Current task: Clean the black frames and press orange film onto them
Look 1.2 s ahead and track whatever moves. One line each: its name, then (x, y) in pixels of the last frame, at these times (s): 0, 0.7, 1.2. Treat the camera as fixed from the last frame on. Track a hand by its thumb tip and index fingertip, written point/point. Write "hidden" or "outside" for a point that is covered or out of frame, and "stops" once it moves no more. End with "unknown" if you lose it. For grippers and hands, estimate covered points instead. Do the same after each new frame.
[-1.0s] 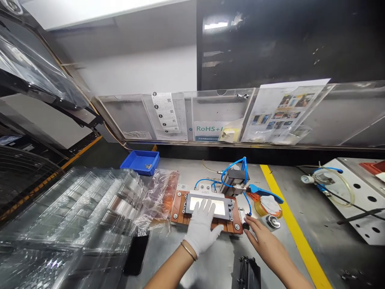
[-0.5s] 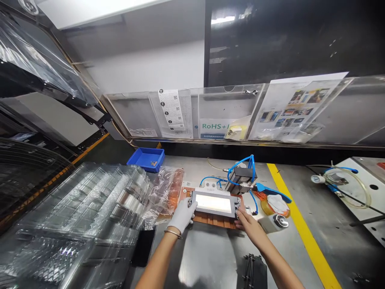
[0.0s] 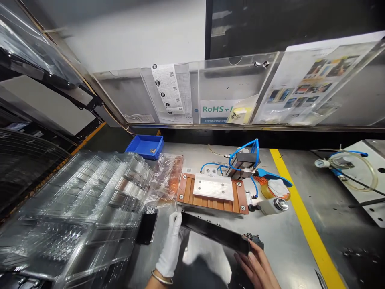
black ribbed frame: (215, 233) (222, 249) (213, 247)
left hand: (177, 216)/(184, 215) (187, 239)/(197, 231) (214, 267)/(222, 267)
right hand: (252, 251)/(244, 238) (243, 268)/(235, 247) (234, 266)/(226, 245)

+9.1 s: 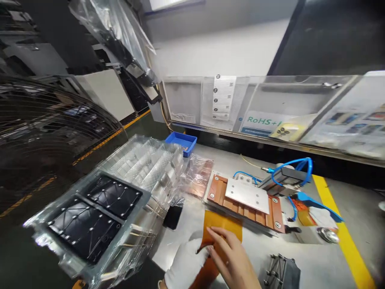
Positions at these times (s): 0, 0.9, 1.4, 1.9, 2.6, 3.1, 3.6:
orange film strip: (223, 227) (244, 265) (331, 261) (259, 266) (254, 219) (250, 194) (248, 194)
dark orange film sheets: (209, 269) (231, 277) (200, 255) (195, 230) stops
right hand: (212, 251)/(207, 234) (253, 254)/(248, 257) (359, 264)/(353, 261) (258, 244)/(257, 248) (284, 220)/(275, 227) (266, 192)/(275, 208) (264, 191)/(274, 207)

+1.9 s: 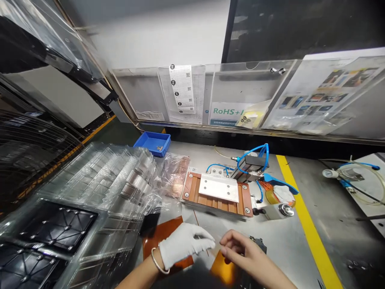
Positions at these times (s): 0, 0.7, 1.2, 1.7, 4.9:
black ribbed frame: (257, 247) (257, 247) (257, 247) (257, 247) (216, 189)
orange film strip: (224, 267) (222, 216) (220, 189) (219, 189) hidden
left hand: (209, 241)/(211, 245) (203, 201)/(201, 207) (203, 183)/(199, 186) (203, 182)/(198, 185) (223, 200)/(226, 194)
right hand: (222, 245)/(223, 246) (247, 211)/(242, 218) (234, 184)/(243, 197) (232, 183)/(242, 196) (263, 233)/(257, 223)

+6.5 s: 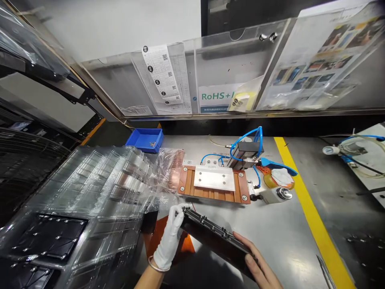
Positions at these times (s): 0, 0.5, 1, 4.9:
black ribbed frame: (217, 241) (225, 236) (217, 234) hidden
white cleaning cloth: (281, 177) (281, 177) (281, 177) (305, 194)
right hand: (248, 252)/(235, 235) (246, 252)/(239, 236) (240, 250)/(233, 235) (306, 180)/(303, 188)

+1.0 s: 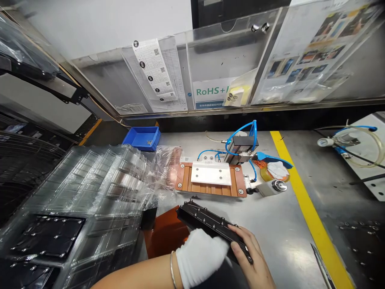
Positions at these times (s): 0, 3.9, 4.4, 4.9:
black ribbed frame: (214, 227) hidden hidden (203, 235)
white cleaning cloth: (277, 169) (298, 185) (292, 188) (287, 190)
right hand: (236, 241)/(229, 228) (299, 172)/(297, 179) (283, 185)/(283, 182) (284, 194)/(279, 187)

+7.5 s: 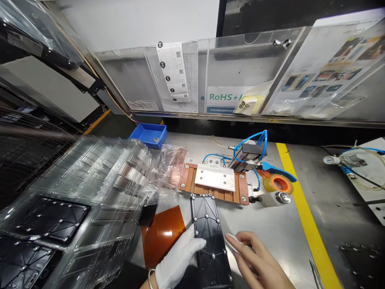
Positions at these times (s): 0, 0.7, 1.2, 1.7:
white cleaning cloth: (231, 240) (220, 231) (243, 238) (224, 247)
left hand: (206, 241)/(210, 231) (213, 246)/(219, 230) (206, 240)/(213, 226) unknown
right hand: (238, 254)/(224, 234) (230, 241)/(214, 227) (251, 256)/(234, 234) (235, 259)/(219, 247)

